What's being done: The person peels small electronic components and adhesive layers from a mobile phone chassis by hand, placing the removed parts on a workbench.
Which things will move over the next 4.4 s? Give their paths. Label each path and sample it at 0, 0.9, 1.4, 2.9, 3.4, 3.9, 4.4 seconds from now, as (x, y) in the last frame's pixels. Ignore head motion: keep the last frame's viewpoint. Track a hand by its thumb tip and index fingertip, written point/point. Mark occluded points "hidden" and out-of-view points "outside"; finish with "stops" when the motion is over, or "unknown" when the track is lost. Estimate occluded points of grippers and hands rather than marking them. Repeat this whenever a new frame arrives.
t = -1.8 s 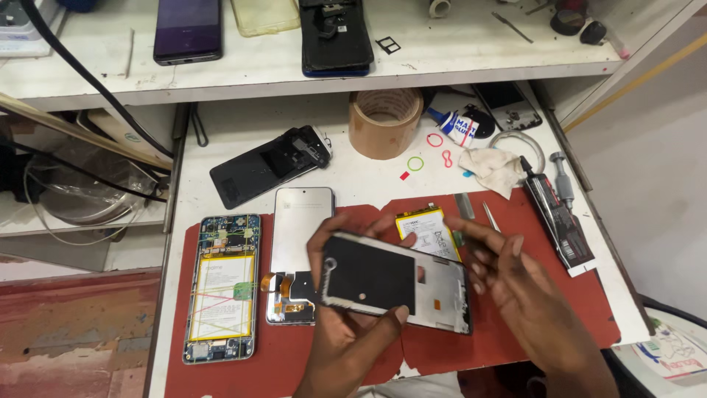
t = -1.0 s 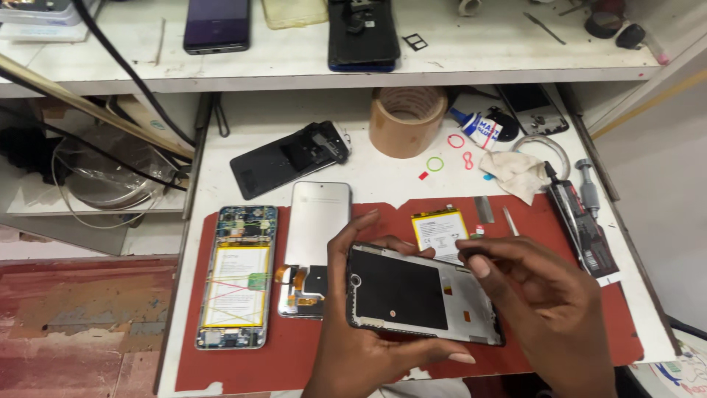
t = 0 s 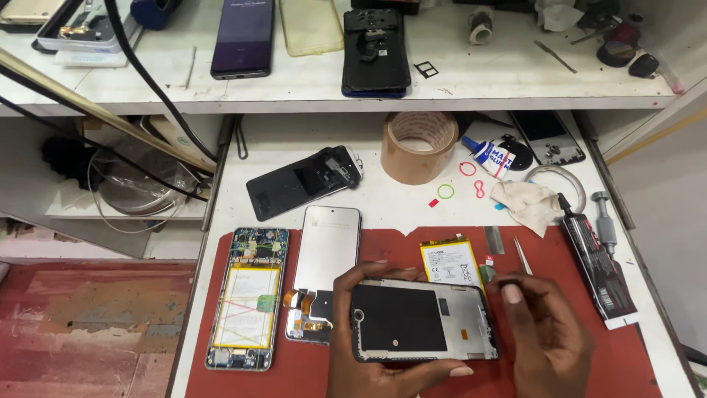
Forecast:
black and silver phone chassis: (424, 321) (421, 299) (380, 305) (410, 297) (407, 298) (411, 286) (418, 288)
small dark scraping blade: hidden (423, 302) (404, 289) (393, 290) (401, 278) (387, 288) hidden
left hand: (465, 362)/(386, 262) (452, 364)/(399, 209) (310, 292)/(345, 228) (334, 272)/(404, 245) (342, 269)/(404, 256) (358, 265)/(417, 255) (367, 268)/(425, 260)
right hand: (512, 288)/(503, 280) (446, 316)/(442, 287) (422, 300)/(425, 278) (412, 307)/(420, 281) (417, 291)/(424, 267) (403, 299)/(411, 280) (404, 312)/(411, 292)

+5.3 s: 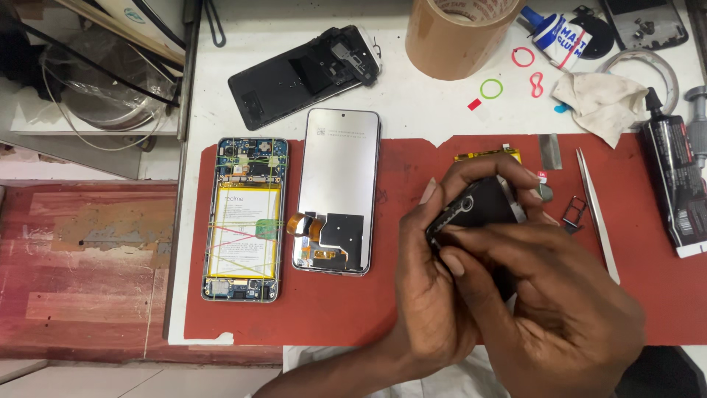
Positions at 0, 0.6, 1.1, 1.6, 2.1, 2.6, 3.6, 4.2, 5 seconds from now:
black and silver phone chassis: (484, 232) (473, 273) (457, 271) (454, 280) (456, 279) (453, 280) (439, 249) (443, 247) (479, 274)
small dark scraping blade: hidden (566, 289) (463, 230) (448, 185) (449, 181) (444, 180) hidden hidden hidden
left hand: (421, 182)/(508, 193) (392, 189)/(489, 141) (393, 201)/(454, 157) (412, 200)/(478, 192) (418, 199)/(477, 208) (417, 213)/(479, 212) (389, 170)/(444, 148) (395, 170)/(442, 151) (449, 193)/(482, 169)
right hand: (453, 259)/(471, 235) (563, 313)/(578, 301) (483, 245)/(500, 219) (460, 200)/(473, 168) (458, 195)/(472, 166) (452, 195)/(465, 163) (415, 307)/(416, 278) (432, 347)/(418, 332) (553, 223)/(554, 216)

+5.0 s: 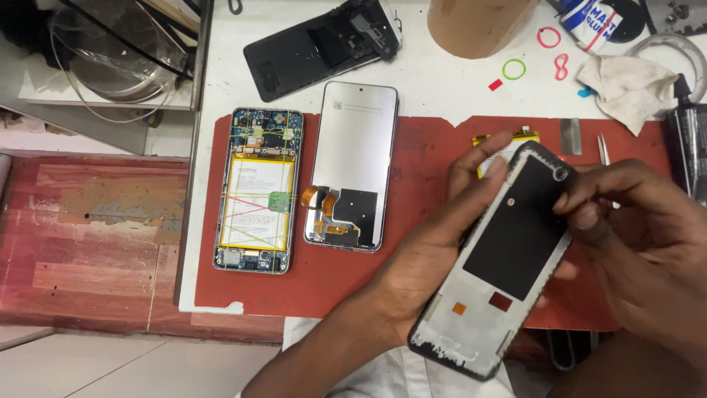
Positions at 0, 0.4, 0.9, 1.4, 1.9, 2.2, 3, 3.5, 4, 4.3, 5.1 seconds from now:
black and silver phone chassis: (496, 259) (537, 189) (518, 201) (491, 223) (478, 222) (475, 223) (523, 236) (506, 241) (460, 260) (456, 254) (452, 256)
small dark scraping blade: hidden (657, 172) (620, 181) (452, 177) (453, 174) (450, 172) hidden hidden (479, 177) (468, 169) (459, 170)
left hand: (475, 172)/(508, 149) (534, 286)/(441, 139) (530, 268)/(468, 142) (496, 274)/(455, 160) (485, 263)/(453, 157) (487, 268)/(455, 149) (470, 281)/(469, 162) (483, 308)/(474, 167) (382, 207)/(449, 150) (378, 202)/(451, 157) (379, 206)/(450, 167)
right hand: (577, 210)/(579, 202) (670, 199)/(650, 197) (626, 188)/(630, 186) (466, 193)/(482, 164) (464, 189)/(479, 159) (458, 187)/(475, 158) (450, 252)/(447, 222) (471, 285)/(463, 250) (487, 188)/(504, 169) (469, 182)/(490, 161) (461, 184)/(478, 156)

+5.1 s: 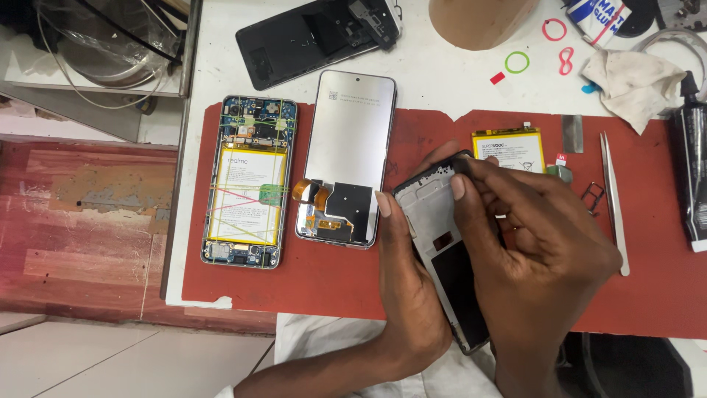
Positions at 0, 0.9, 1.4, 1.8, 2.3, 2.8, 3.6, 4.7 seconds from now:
small dark scraping blade: (461, 166) (432, 179) (461, 170) (453, 174) (429, 187) hidden hidden hidden
left hand: (377, 202)/(451, 162) (375, 199)/(450, 162) (378, 214)/(451, 170) (373, 219)/(441, 169) (372, 217)/(448, 180) (380, 214)/(468, 188) (375, 228)/(447, 187) (369, 221)/(443, 180)
right hand: (462, 181)/(481, 152) (439, 191)/(455, 171) (466, 186)/(481, 175) (456, 187)/(475, 173) (437, 202)/(449, 182) (436, 207)/(448, 189) (435, 199)/(442, 182) (412, 215)/(425, 203)

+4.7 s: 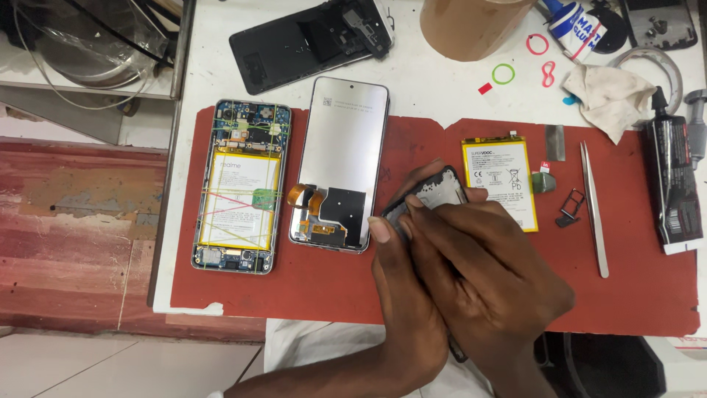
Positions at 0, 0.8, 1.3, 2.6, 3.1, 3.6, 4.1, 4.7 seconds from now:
black and silver phone chassis: (440, 252) (439, 264) (440, 263) (431, 256) (433, 262) (432, 268) stops
small dark scraping blade: hidden (444, 194) (456, 173) hidden (411, 204) (404, 218) hidden hidden
right hand: (411, 217)/(425, 206) (447, 205)/(462, 194) (459, 183)/(478, 164) (409, 223)/(425, 215) (416, 212)/(435, 203) (412, 221)/(427, 204) (402, 236)/(414, 217) (409, 225)/(425, 211)

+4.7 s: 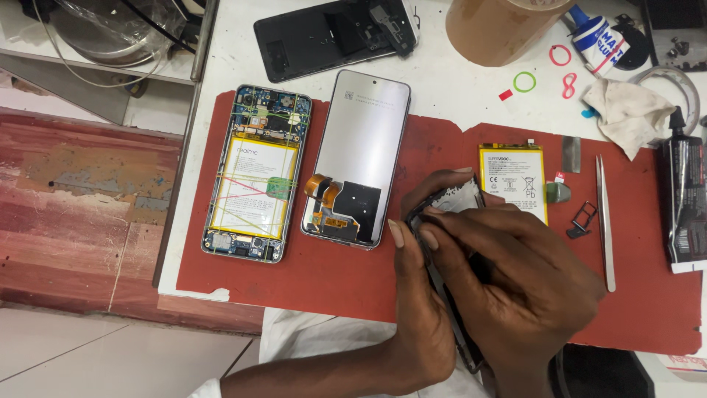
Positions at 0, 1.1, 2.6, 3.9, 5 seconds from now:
black and silver phone chassis: (455, 270) (472, 280) (469, 287) stops
small dark scraping blade: hidden (446, 203) (458, 196) (470, 199) (470, 205)
left hand: (386, 223)/(464, 181) (429, 242)/(433, 192) (418, 209)/(472, 198) (427, 213)/(482, 210) (445, 262)/(441, 197)
right hand: (434, 222)/(453, 209) (457, 211)/(474, 191) (468, 204)/(481, 186) (478, 207)/(497, 190) (475, 204)/(495, 198)

